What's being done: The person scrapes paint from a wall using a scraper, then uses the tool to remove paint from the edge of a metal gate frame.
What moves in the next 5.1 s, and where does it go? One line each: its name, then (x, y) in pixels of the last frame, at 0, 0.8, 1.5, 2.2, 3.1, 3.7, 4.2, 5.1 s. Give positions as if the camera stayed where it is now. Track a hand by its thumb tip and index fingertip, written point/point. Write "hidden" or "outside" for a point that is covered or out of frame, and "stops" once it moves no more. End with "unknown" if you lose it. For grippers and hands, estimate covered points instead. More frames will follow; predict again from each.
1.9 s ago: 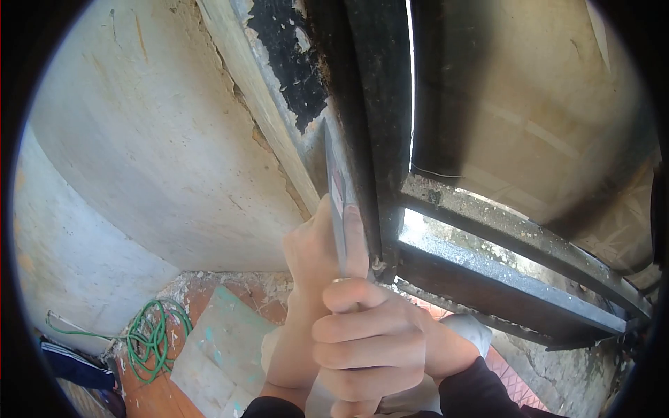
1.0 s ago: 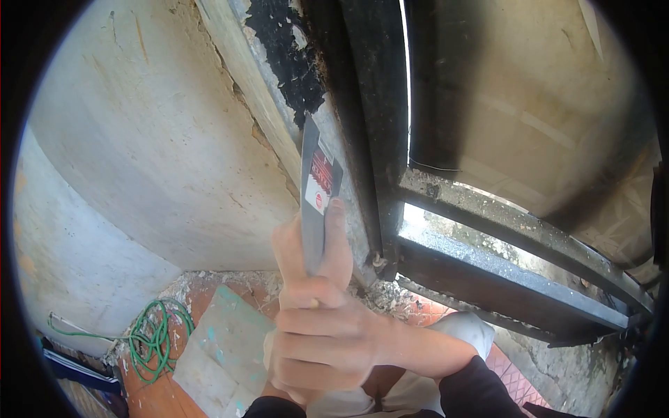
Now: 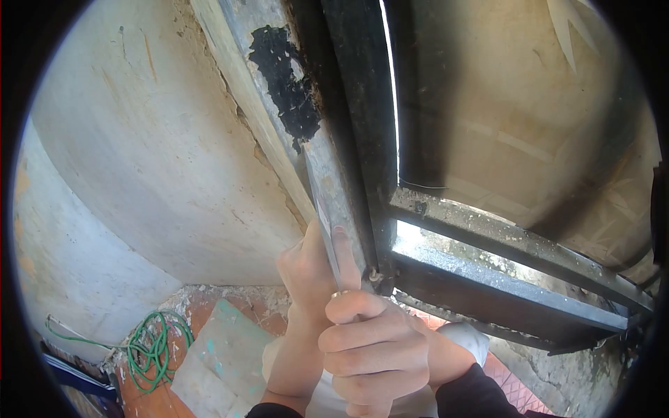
metal paint scraper with wooden handle: (326, 238) (327, 239) (306, 243) (311, 249) (331, 226) (332, 223) (313, 237) (325, 233)
left hand: (336, 225)/(332, 242) (338, 227)/(333, 248) (325, 236)/(317, 236) (326, 226)/(319, 233) (340, 216)/(334, 244) (342, 221)/(343, 240) (326, 227)/(329, 254) (343, 237)/(340, 240)
right hand: (336, 373)/(352, 372) (298, 352)/(308, 356) (274, 384)/(282, 371) (301, 385)/(312, 380) (299, 361)/(321, 350) (299, 359)/(315, 353) (308, 392)/(333, 379) (327, 377)/(339, 365)

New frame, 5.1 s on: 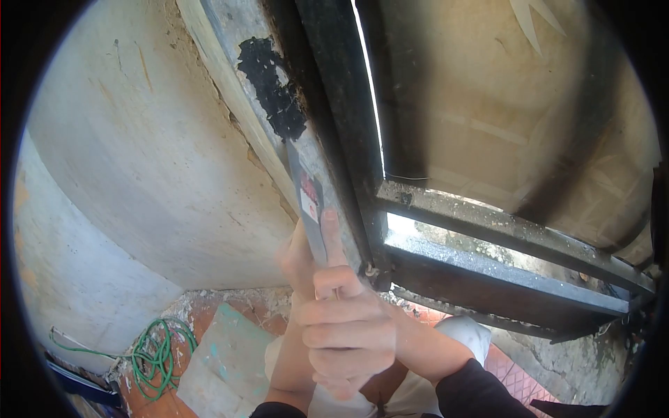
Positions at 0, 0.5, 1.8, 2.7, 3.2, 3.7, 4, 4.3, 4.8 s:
metal paint scraper with wooden handle: (314, 225) (318, 219) (305, 193) (303, 187) (325, 220) (322, 208) (326, 219) (328, 219) (311, 178)
left hand: (331, 228)/(330, 233) (339, 202)/(342, 203) (302, 198)/(305, 187) (308, 210)/(313, 213) (310, 204)/(313, 198) (291, 201)/(298, 202) (291, 197)/(300, 207) (286, 195)/(297, 215) (255, 205)/(279, 227)
right hand: (320, 361)/(331, 349) (344, 325)/(350, 270) (331, 239)/(325, 198) (323, 234)/(319, 191) (341, 256)/(337, 223) (340, 245)/(337, 212) (342, 250)/(340, 218) (349, 247)/(345, 218) (329, 219)/(328, 181)

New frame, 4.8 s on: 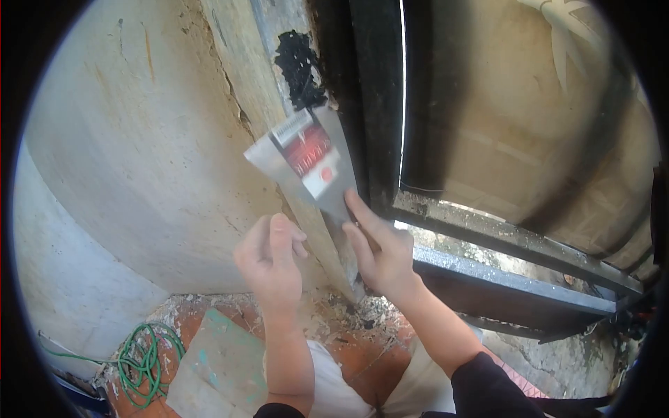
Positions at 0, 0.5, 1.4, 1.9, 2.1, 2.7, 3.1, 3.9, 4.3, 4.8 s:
metal paint scraper with wooden handle: (330, 186) (334, 216) (340, 223) (335, 242) (333, 209) (336, 240) (324, 221) (343, 241) (345, 245) (336, 223)
left hand: (276, 214)/(298, 236) (260, 225)/(291, 250) (240, 224)/(268, 252) (171, 297)/(240, 279) (153, 292)/(214, 281) (199, 229)/(227, 242) (202, 225)/(224, 241) (245, 224)/(263, 195) (201, 227)/(221, 195) (188, 225)/(215, 204)
right hand: (347, 229)/(350, 190) (350, 249)/(354, 220) (356, 257)/(355, 223) (353, 272)/(351, 238) (352, 259)/(353, 220) (350, 277)/(353, 237) (344, 273)/(344, 231) (359, 275)/(359, 232) (360, 273)/(353, 235) (348, 258)/(348, 218)

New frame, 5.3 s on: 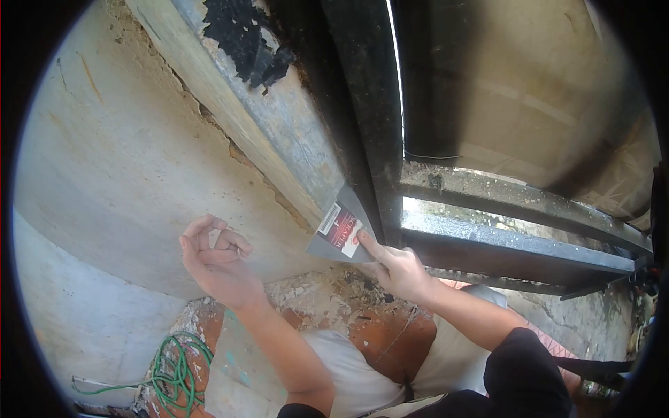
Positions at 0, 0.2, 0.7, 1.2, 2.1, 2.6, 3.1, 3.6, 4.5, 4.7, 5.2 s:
metal paint scraper with wooden handle: (354, 243) (347, 236) (355, 246) (355, 244) (353, 237) (357, 264) (355, 259) (357, 256) (360, 252) stops
left hand: (178, 241)/(205, 216) (179, 238)/(208, 214) (174, 245)/(205, 224) (181, 243)/(214, 224) (158, 260)/(183, 246) (157, 254)/(178, 243) (163, 252)/(187, 244) (168, 247)/(194, 236) (161, 254)/(188, 239) (161, 256)/(190, 242) (166, 250)/(195, 236)
right hand: (360, 265)/(357, 227) (359, 262)/(351, 221) (372, 267)/(357, 233) (376, 266)/(356, 228) (366, 266)/(355, 224) (366, 273)/(357, 244) (371, 278)/(358, 244) (382, 275)/(358, 247) (380, 272)/(359, 239) (382, 267)/(363, 237) (384, 266)/(360, 237)

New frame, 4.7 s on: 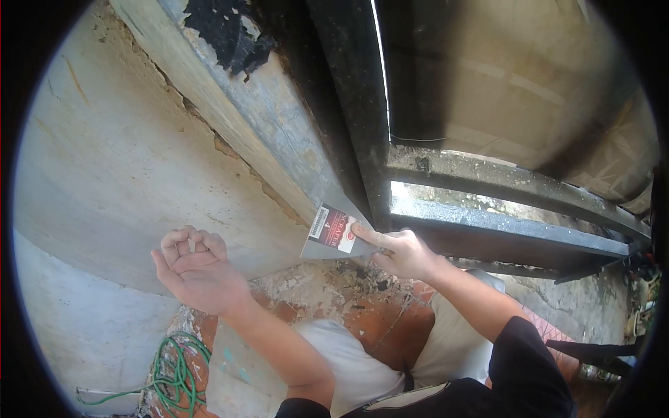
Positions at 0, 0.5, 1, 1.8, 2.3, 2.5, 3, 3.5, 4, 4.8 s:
metal paint scraper with wooden handle: (352, 238) (352, 237) (337, 231) (325, 214) (302, 179) (316, 201) (325, 198) (321, 197) (308, 192) (320, 210)
left hand: (151, 254)/(179, 237) (155, 247)/(183, 231) (153, 255)/(177, 242) (140, 274)/(161, 266) (141, 279)/(160, 276) (140, 278)/(158, 276) (138, 285)/(159, 284) (137, 274)/(158, 278) (138, 274)/(161, 280) (132, 286)/(152, 290)
right hand: (373, 254)/(352, 224) (375, 253)/(349, 224) (362, 252)/(337, 218) (340, 247)/(326, 198) (330, 229)/(308, 162) (342, 236)/(319, 172) (346, 236)/(326, 171) (348, 234)/(323, 172) (334, 224)/(308, 166) (348, 243)/(319, 182)

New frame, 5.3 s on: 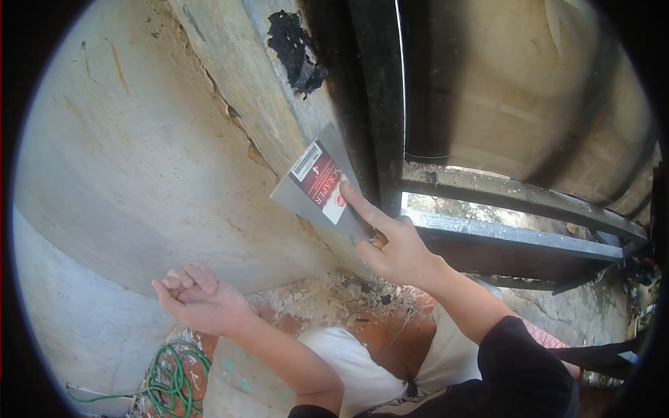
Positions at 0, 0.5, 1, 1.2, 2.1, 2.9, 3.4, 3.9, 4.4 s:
metal paint scraper with wooden handle: (343, 207) (342, 212) (347, 221) (337, 176) (331, 179) (350, 214) (340, 179) (350, 213) (344, 196)
right hand: (366, 241)/(348, 182) (366, 244)/(344, 182) (366, 246)/(343, 191) (362, 219)/(342, 150) (362, 228)/(333, 156) (368, 235)/(351, 178) (363, 214)/(342, 147) (364, 231)/(347, 174) (373, 229)/(344, 170)

